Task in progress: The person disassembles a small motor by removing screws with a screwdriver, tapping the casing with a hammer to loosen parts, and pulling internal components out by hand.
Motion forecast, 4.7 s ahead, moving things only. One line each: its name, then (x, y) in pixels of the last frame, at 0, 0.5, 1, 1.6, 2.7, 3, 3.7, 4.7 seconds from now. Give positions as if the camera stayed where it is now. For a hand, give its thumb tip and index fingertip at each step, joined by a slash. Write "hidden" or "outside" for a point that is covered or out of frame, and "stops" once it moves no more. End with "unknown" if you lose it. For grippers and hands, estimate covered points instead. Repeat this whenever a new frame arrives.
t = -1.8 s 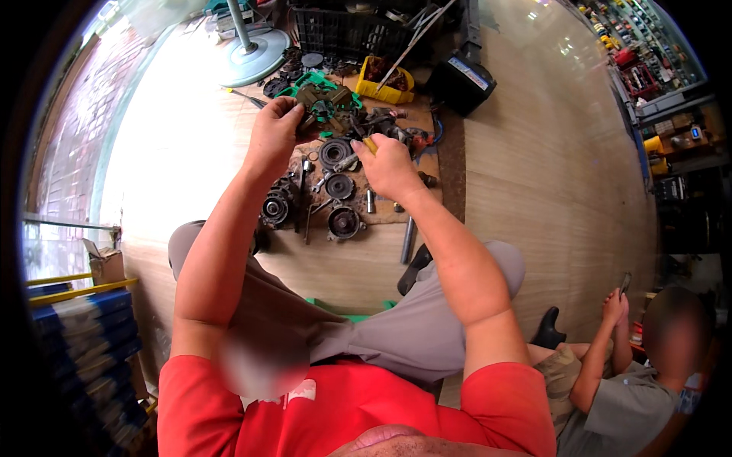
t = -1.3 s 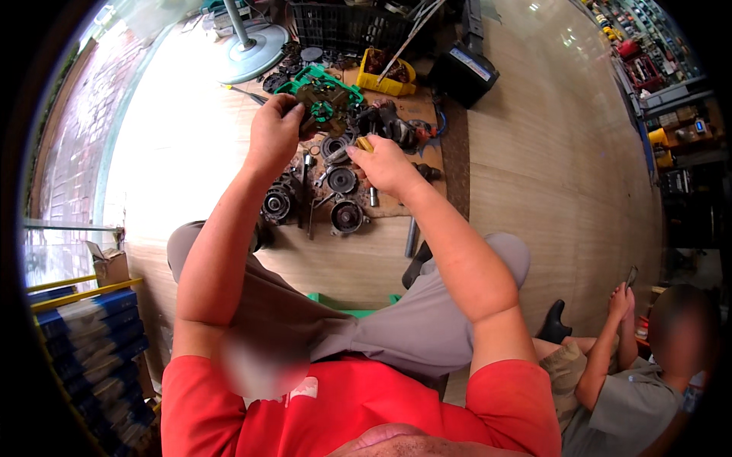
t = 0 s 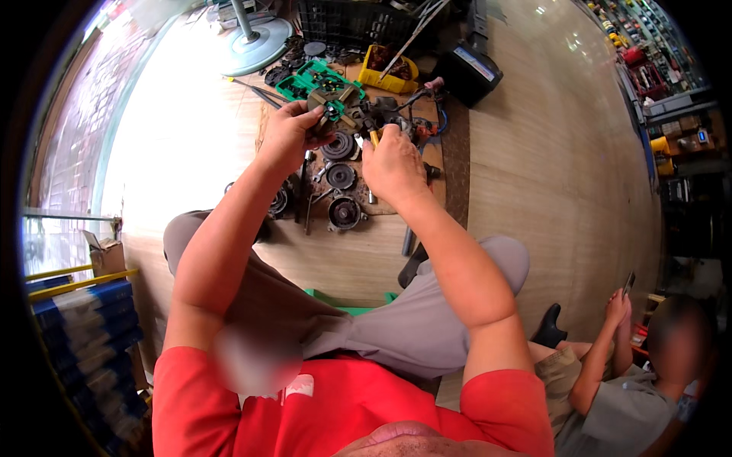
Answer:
black cable with pink end: (411, 101) (384, 118) (369, 109) (388, 106) (379, 115) (384, 115) hidden (386, 116)
right hand: (366, 143)/(386, 140) (367, 142)/(385, 144) (363, 143)/(378, 149) (362, 156)/(370, 153) (366, 152)/(375, 149) (361, 149)/(375, 153) (353, 148)/(368, 156) (362, 149)/(374, 135)

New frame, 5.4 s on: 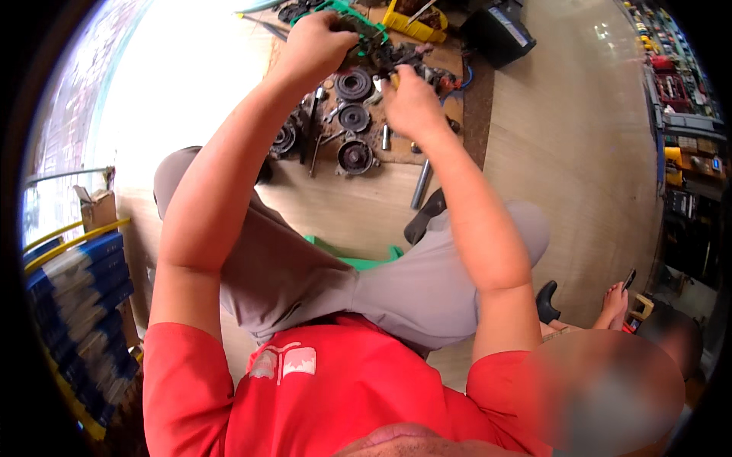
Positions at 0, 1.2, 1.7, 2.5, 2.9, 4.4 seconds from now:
yellow-handled pliers: (393, 79) (416, 73) (410, 85) (410, 100) (420, 96) (389, 152)
round metal brush holder plate: (361, 43) (374, 35) (384, 34) (391, 58) (404, 45) (355, 131)
black cable with pink end: (405, 58) (439, 53) hidden hidden hidden hidden
left hand: (355, 33)/(352, 33) (367, 22)/(364, 23) outside/(367, 6) (405, 45)/(372, 21) (390, 54)/(376, 1) (357, 138)/(362, 127)
right hand: (385, 83)/(398, 78) (405, 76)/(419, 76) (393, 89)/(395, 105) (393, 108)/(403, 109) (405, 104)/(407, 119) (388, 174)/(387, 174)

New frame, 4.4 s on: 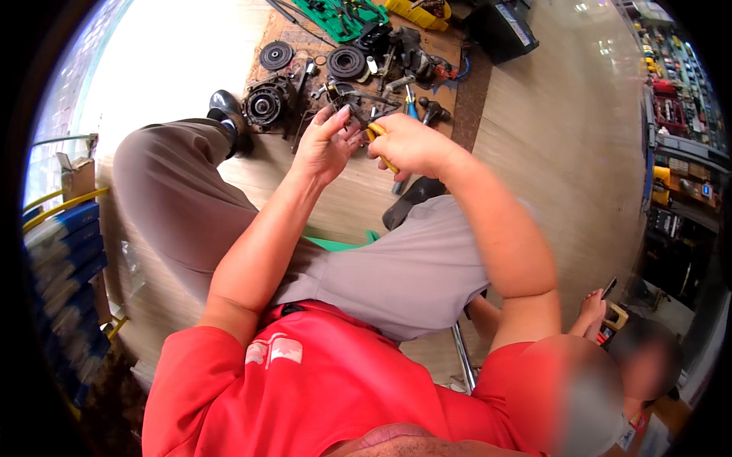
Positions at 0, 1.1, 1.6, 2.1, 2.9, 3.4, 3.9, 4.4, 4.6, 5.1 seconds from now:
yellow-handled pliers: (373, 129) (391, 129) (395, 133) (396, 138) (391, 138) (389, 131) (384, 139) (384, 141) stops
round metal brush holder plate: (340, 105) (358, 105) (362, 108) (364, 108) (357, 113) (358, 115) (352, 115) (351, 112) (354, 114) (359, 112)
left hand: (341, 112)/(348, 103) (379, 119)/(351, 102) (387, 133)/(338, 93) (383, 136)/(340, 89) (378, 135)/(342, 95) (364, 125)/(364, 103) (362, 133)/(364, 103) (371, 137)/(352, 95) (375, 139)/(350, 93) (383, 143)/(348, 88)
right hand: (370, 152)/(368, 153) (385, 148)/(385, 145) (396, 153)/(390, 151) (390, 160)/(388, 155) (377, 148)/(386, 157) (378, 145)/(389, 144) (390, 152)/(398, 146) (392, 156)/(394, 153) (388, 157)/(390, 151) (385, 161)/(384, 156)

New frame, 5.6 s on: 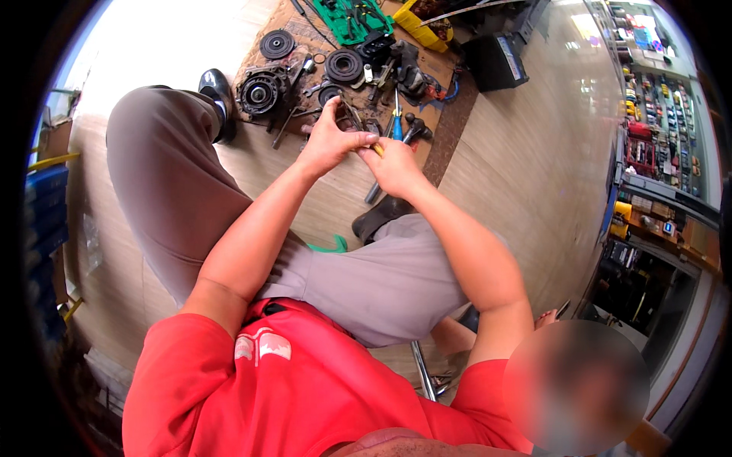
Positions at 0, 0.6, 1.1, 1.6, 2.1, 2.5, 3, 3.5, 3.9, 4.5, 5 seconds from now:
yellow-handled pliers: (376, 147) (369, 137) (373, 139) (375, 131) (372, 132) (373, 135) (405, 119) (422, 108) stops
round metal brush holder plate: (350, 118) (346, 104) (352, 101) (349, 107) (347, 104) (347, 107) (343, 111) (327, 118) (322, 125) (324, 129) hidden
black cable with pink end: hidden hidden hidden hidden hidden hidden hidden (368, 98) (376, 97) (389, 101) (376, 115)
left hand: (373, 136)/(340, 97) (362, 124)/(350, 82) (373, 128)/(352, 74) (365, 122)/(352, 93) (366, 124)/(357, 86) (368, 123)/(354, 98) (333, 92)/(361, 99) (348, 128)/(321, 113) (341, 142)/(305, 118) (312, 83)/(288, 77) (355, 114)/(356, 100)
right hand: (358, 151)/(367, 152) (358, 148)/(363, 138) (359, 139)/(363, 138) (371, 136)/(381, 134) (376, 140)/(383, 130) (371, 147)/(380, 137) (398, 132)/(404, 126) (408, 121)/(416, 122) (413, 122)/(419, 120) (410, 114)/(422, 118) (405, 114)/(411, 126)

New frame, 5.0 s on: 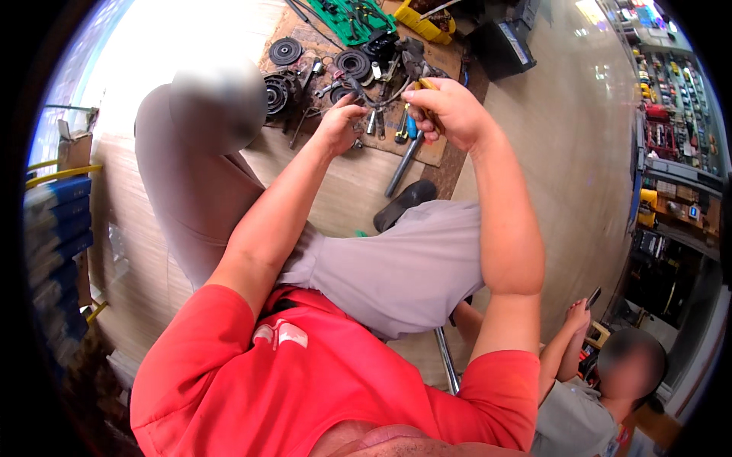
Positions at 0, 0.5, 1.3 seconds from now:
yellow-handled pliers: (423, 87) (427, 102) (430, 105)
black cable with pink end: (381, 103) (381, 112) (371, 68)
left hand: (363, 106)/(364, 94) (350, 91)/(361, 88) (332, 77)/(355, 73)
right hand: (404, 93)/(412, 105) (420, 101)/(410, 104) (414, 122)/(424, 104)

